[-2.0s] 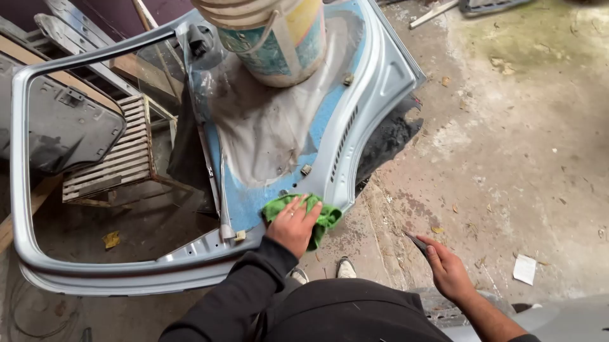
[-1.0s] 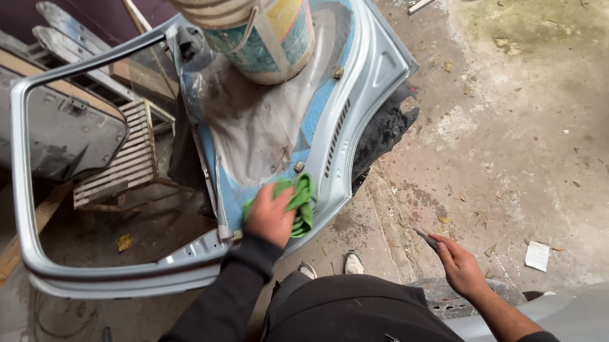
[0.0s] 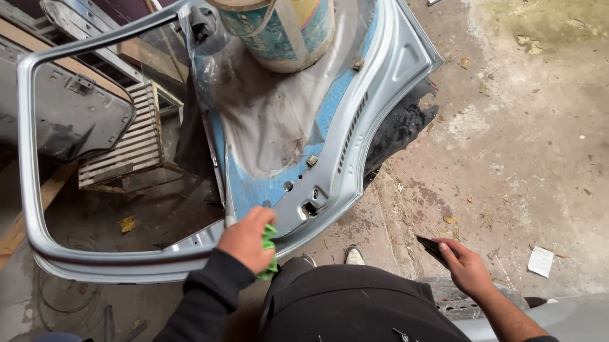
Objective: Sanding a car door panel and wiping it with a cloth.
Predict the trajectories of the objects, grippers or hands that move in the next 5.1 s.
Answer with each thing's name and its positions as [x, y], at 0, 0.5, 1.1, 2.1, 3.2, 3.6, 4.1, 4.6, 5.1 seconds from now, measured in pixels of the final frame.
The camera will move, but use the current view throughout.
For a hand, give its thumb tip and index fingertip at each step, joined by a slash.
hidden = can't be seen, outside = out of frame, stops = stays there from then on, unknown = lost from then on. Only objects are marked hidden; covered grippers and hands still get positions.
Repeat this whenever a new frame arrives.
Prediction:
green cloth: [268, 249] [267, 233] [270, 271] [235, 285] [231, 298] [223, 300] [220, 299] [219, 300] [218, 304]
dark brown sandpaper piece: [431, 249] [421, 249] [420, 243] [306, 181] [257, 218] [254, 224] [264, 217] [246, 238] [238, 246]
left hand: [258, 245]/[271, 225] [282, 241]/[303, 202] [266, 262]/[273, 245] [230, 281]/[233, 272] [227, 285]/[233, 282] [220, 282]/[224, 289] [217, 283]/[225, 280] [216, 284]/[225, 279] [214, 288]/[222, 290]
right hand: [444, 247]/[434, 244] [431, 251]/[423, 246] [431, 244]/[421, 237] [297, 207]/[312, 173] [242, 270]/[252, 219] [239, 278]/[245, 228] [261, 256]/[251, 225] [241, 264]/[229, 241] [238, 267]/[228, 245]

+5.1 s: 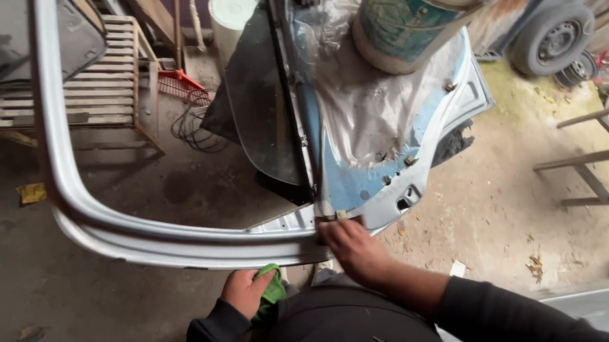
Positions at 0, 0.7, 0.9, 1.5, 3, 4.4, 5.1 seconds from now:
green cloth: [271, 293] [276, 296] [277, 297] [278, 304] [280, 297] [264, 286] [257, 197]
dark brown sandpaper piece: [335, 225] [278, 231] [304, 234] [269, 234] [287, 233] [360, 210] [464, 209]
left hand: [271, 272]/[272, 277] [272, 271]/[274, 272] [273, 274]/[271, 280] [271, 276]/[272, 269] [274, 276]/[275, 272] [258, 260]/[254, 276] [251, 217]/[246, 199]
right hand: [332, 247]/[319, 223] [277, 255]/[262, 228] [302, 256]/[284, 231] [267, 264]/[247, 234] [292, 259]/[268, 237] [344, 250]/[328, 222] [478, 229]/[466, 214]

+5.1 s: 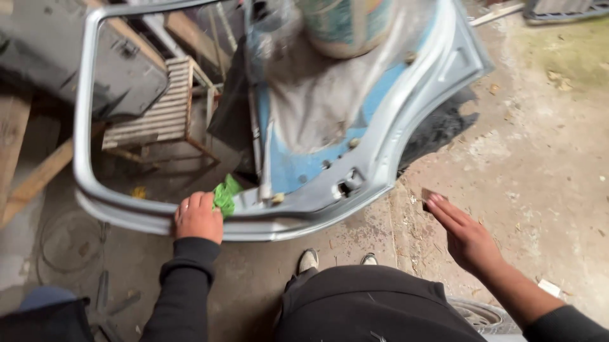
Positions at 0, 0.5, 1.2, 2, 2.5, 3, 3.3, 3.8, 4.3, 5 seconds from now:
green cloth: [224, 197] [256, 208] [297, 192] [355, 168] [364, 162] [412, 141] [404, 115] [443, 82] [386, 139] [458, 21]
dark brown sandpaper piece: [430, 199] [457, 225] [496, 236] [506, 249] [507, 252] [517, 265] [518, 269] [517, 268] [511, 269] [508, 314]
left hand: [219, 213]/[212, 198] [261, 225]/[247, 219] [328, 207]/[308, 204] [373, 176]/[358, 150] [361, 159]/[373, 144] [409, 136]/[412, 136] [392, 120]/[398, 108] [431, 86]/[439, 81] [377, 153]/[385, 140] [448, 34]/[448, 24]
right hand: [454, 223]/[429, 205] [477, 244]/[458, 224] [508, 248]/[497, 228] [517, 262]/[509, 242] [517, 266]/[510, 245] [523, 274]/[519, 256] [525, 280]/[522, 260] [524, 280]/[522, 261] [517, 280]/[515, 261] [512, 323]/[513, 307]

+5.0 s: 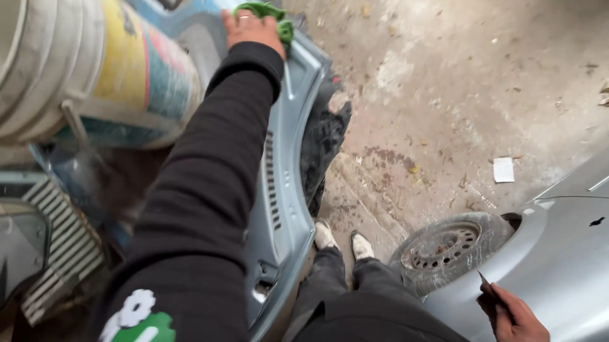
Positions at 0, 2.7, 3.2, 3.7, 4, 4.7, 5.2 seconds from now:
green cloth: [270, 19] hidden hidden outside [225, 266] [250, 151] [247, 153]
dark brown sandpaper piece: [489, 298] [32, 44] outside [403, 126] [379, 165] [270, 213] [266, 214]
right hand: [497, 306]/[490, 289] outside outside [416, 136]/[413, 125] [397, 163]/[390, 153] [274, 253]/[278, 222] [246, 267]/[274, 223]

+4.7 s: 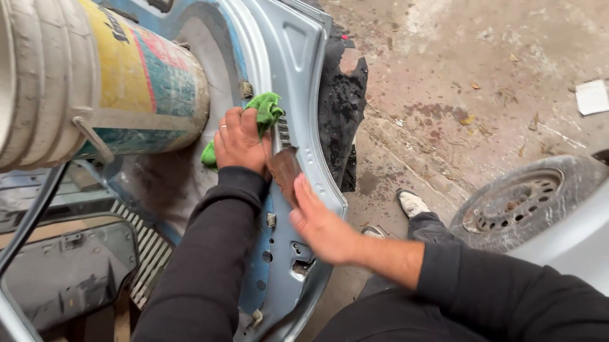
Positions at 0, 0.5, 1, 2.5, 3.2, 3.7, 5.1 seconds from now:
green cloth: [257, 116] [253, 118] [253, 120] [248, 125] [245, 128] [251, 122] [246, 125]
dark brown sandpaper piece: [285, 173] [283, 175] [291, 182] [291, 185] [286, 188] [286, 185] [292, 195]
left hand: [268, 130]/[254, 113] [266, 133]/[251, 117] [264, 136]/[248, 119] [258, 142]/[242, 125] [259, 141]/[241, 128] [259, 137]/[244, 118] [256, 141]/[240, 124]
right hand: [294, 211]/[297, 181] [270, 227]/[294, 183] [269, 234]/[290, 182] [264, 240]/[287, 206] [256, 245]/[290, 200] [268, 225]/[292, 214] [266, 237]/[287, 220]

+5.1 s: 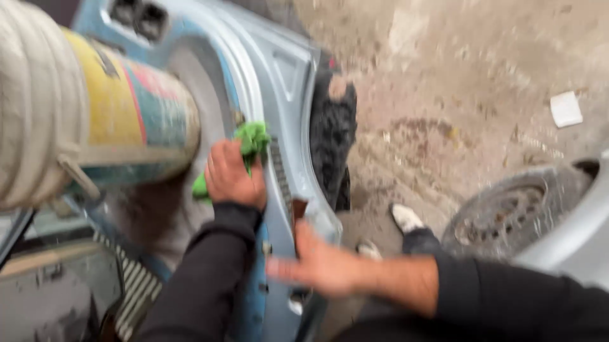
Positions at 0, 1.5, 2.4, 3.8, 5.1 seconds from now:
dark brown sandpaper piece: [298, 217] [292, 212] [291, 238] [296, 221] [295, 224]
right hand: [272, 265]/[292, 242] [281, 279]/[291, 230] [262, 300]/[281, 223] [294, 259]/[305, 232] [287, 322]/[305, 234]

